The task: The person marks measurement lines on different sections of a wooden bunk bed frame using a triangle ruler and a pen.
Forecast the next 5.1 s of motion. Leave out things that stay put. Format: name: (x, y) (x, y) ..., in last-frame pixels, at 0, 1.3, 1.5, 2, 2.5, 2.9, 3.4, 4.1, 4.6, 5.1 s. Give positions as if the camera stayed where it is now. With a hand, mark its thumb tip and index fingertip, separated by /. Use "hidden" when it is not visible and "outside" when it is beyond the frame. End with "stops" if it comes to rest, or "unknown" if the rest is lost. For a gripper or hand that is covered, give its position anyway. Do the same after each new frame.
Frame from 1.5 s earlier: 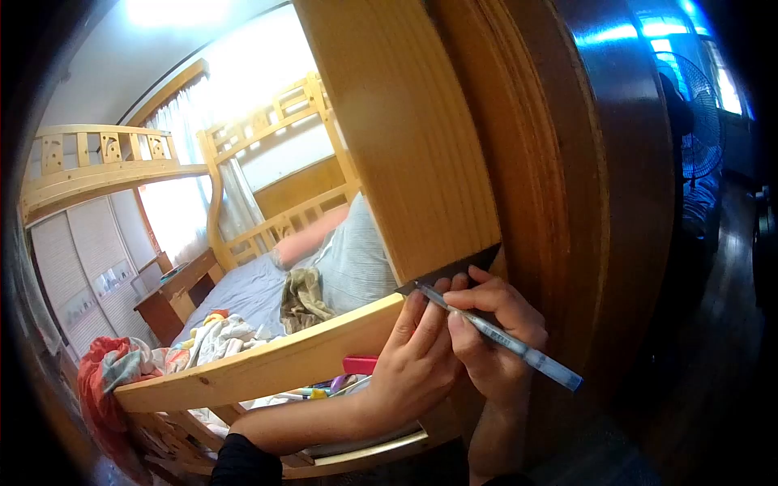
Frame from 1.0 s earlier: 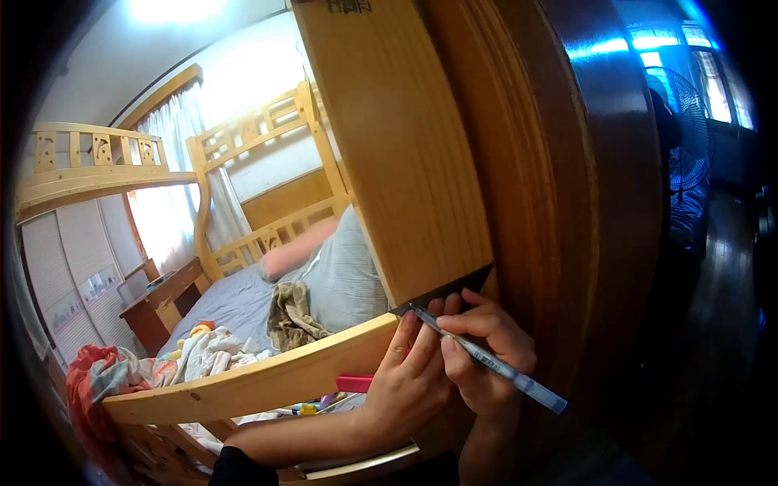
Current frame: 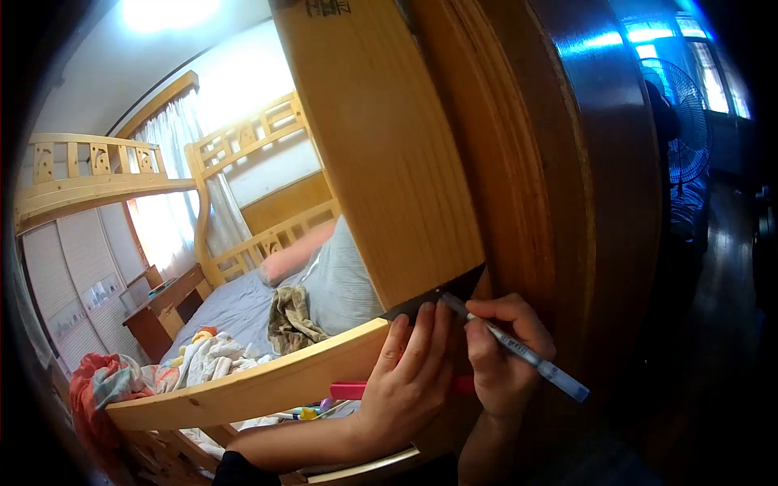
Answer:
dark triangle ruler: (438, 295) (426, 324) (413, 332) (411, 335) (393, 327) (378, 318) (392, 326) (379, 373) (372, 410) (399, 337)
silver and blue pen: (511, 344) (472, 396) (457, 383) (470, 361) (434, 378) (406, 368) (419, 378) (394, 444) (390, 456) (423, 398)
pink utility knife: (401, 388) (382, 406) (378, 414) (395, 424) (384, 422) (373, 414) (380, 423) (358, 398) (355, 408) (396, 420)
left hand: (443, 369)/(443, 330) (416, 390)/(425, 349) (415, 403)/(418, 357) (419, 413)/(417, 359) (408, 406)/(387, 344) (392, 401)/(372, 335) (403, 412)/(384, 352) (356, 395)/(376, 389) (364, 398)/(354, 367) (408, 413)/(395, 350)
right hand: (471, 320)/(472, 307) (445, 382)/(449, 358) (426, 367)/(432, 351) (433, 334)/(454, 322) (410, 336)/(423, 319) (393, 323)/(395, 299) (405, 337)/(415, 319) (387, 389)/(411, 376) (391, 398)/(403, 404) (409, 342)/(425, 346)

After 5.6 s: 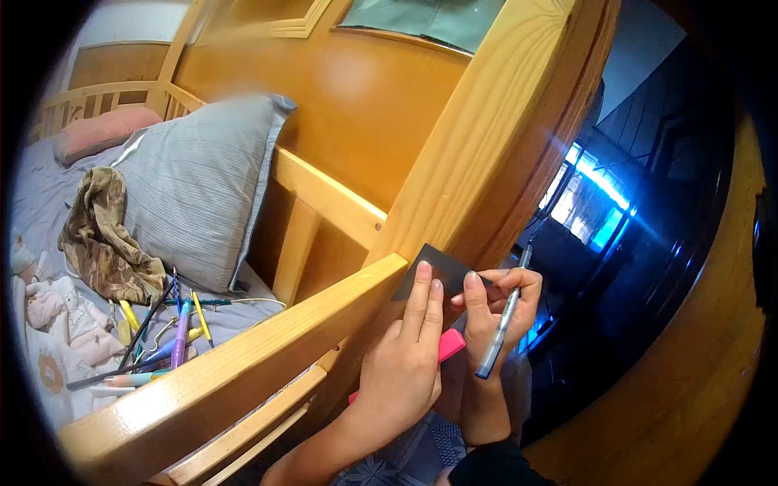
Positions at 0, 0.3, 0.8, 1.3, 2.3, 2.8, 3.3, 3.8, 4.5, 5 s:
left hand: (429, 345)/(434, 283) (421, 340)/(429, 281) (429, 337)/(437, 280) (429, 334)/(440, 274) (434, 347)/(439, 289) (432, 343)/(438, 282) (424, 329)/(441, 273) unknown

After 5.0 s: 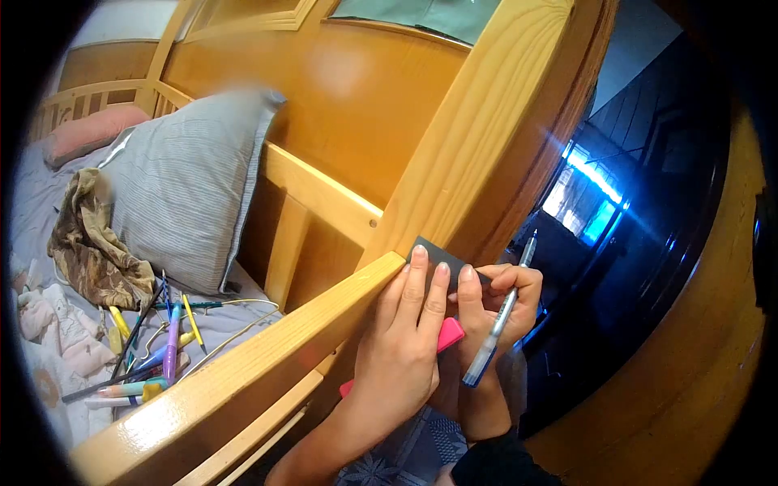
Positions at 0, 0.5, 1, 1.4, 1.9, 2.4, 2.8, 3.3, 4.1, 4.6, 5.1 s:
dark triangle ruler: (440, 264) (446, 247) (409, 229) (416, 184) (461, 210) (455, 213) (436, 218) stops
silver and blue pen: (504, 312) (511, 246) (421, 206) (462, 135) (527, 261) (497, 287) (493, 283) stops
pink utility knife: hidden (412, 364) (415, 364) (433, 377) (415, 323) (444, 143) (402, 165) stops
right hand: (466, 266)/(493, 277) (458, 211)/(486, 208) (399, 192)/(403, 178) (421, 127)/(442, 94) (499, 218)/(533, 234) (463, 241)/(498, 269) (460, 248)/(489, 251) (462, 246)/(487, 240) (461, 243)/(486, 244) stops

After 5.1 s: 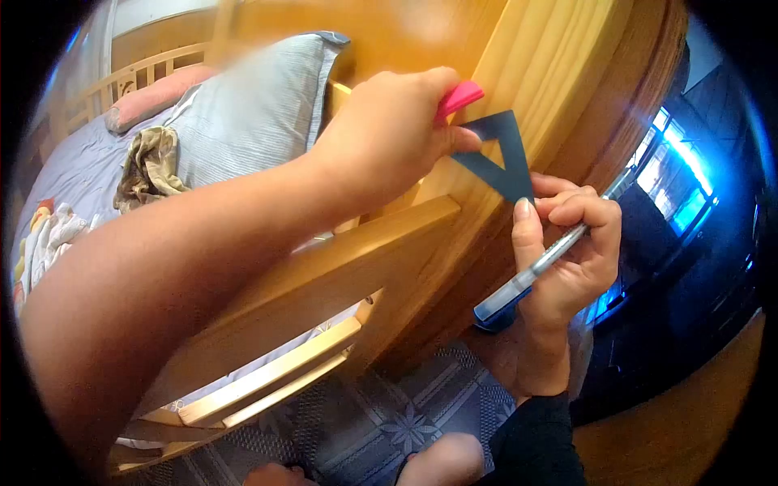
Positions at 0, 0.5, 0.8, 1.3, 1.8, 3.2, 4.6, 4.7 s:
silver and blue pen: (557, 248) (556, 248) (558, 248) (556, 250) (567, 282) (554, 277) (560, 279) (572, 301)
pink utility knife: (457, 100) (461, 100) (463, 98) (462, 99) (462, 97) (428, 109) (437, 99) (441, 103)
left hand: (468, 137)/(443, 105) (468, 143)/(443, 111) (469, 145)/(442, 109) (469, 143)/(442, 109) (466, 143)/(439, 108) (469, 149)/(452, 136) (465, 140)/(457, 120) (475, 147)/(462, 128)
right hand: (523, 199)/(551, 206) (521, 198)/(554, 212) (522, 198)/(555, 212) (519, 197)/(552, 211) (524, 223)/(580, 229) (478, 339)/(515, 280) (524, 239)/(578, 236) (543, 320)/(593, 267)

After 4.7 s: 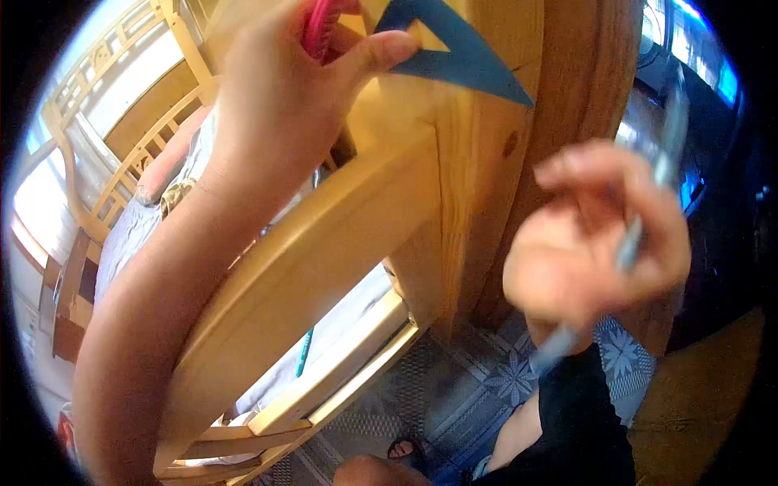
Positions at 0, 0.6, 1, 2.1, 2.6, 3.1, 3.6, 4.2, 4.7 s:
silver and blue pen: (632, 237) (433, 226) (424, 217) (425, 223) (405, 226) (408, 220) (450, 248) (451, 241) (488, 270)
pink utility knife: (321, 29) (350, 10) (351, 5) (353, 3) (356, 5) (359, 4) (356, 5) stops
left hand: (404, 49)/(371, 37) (402, 54)/(346, 24) (404, 53)/(343, 28) (404, 50)/(340, 33) stops
right hand: (583, 284)/(656, 161) (424, 175)/(389, 134) (409, 165)/(367, 124) (409, 160)/(373, 123) (390, 165)/(356, 124) (385, 160)/(356, 122) (424, 169)/(394, 132) (428, 163)/(396, 126) (462, 184)/(430, 143)

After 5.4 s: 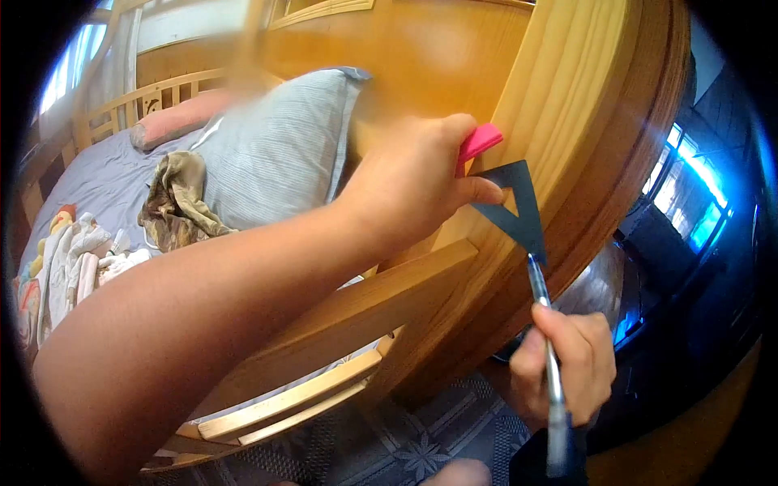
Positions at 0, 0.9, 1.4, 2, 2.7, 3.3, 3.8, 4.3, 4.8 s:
dark triangle ruler: (513, 203) (552, 352) (500, 386) (474, 365) (493, 358) (489, 369) (498, 269) (578, 266) (509, 207)
silver and blue pen: (551, 360) (596, 369) (571, 399) (548, 408) (558, 403) (563, 404) (581, 320) (674, 279) (438, 167)
pink utility knife: (479, 142) (447, 385) (426, 422) (403, 414) (428, 404) (425, 409) (473, 355) (498, 406) (534, 365)
left hand: (486, 193)/(459, 156) (511, 370)/(526, 362) (471, 400)/(492, 394) (453, 391)/(459, 372) (473, 381)/(484, 358) (464, 380)/(481, 360) (491, 325)/(505, 260) (535, 362)/(555, 300) (551, 321)/(561, 253)
right hand: (538, 328)/(546, 304) (592, 364)/(593, 337) (551, 387)/(569, 370) (528, 389)/(556, 365) (539, 386)/(566, 368) (540, 388)/(568, 374) (555, 283)/(570, 277) (608, 227)/(643, 233) (451, 156)/(438, 143)

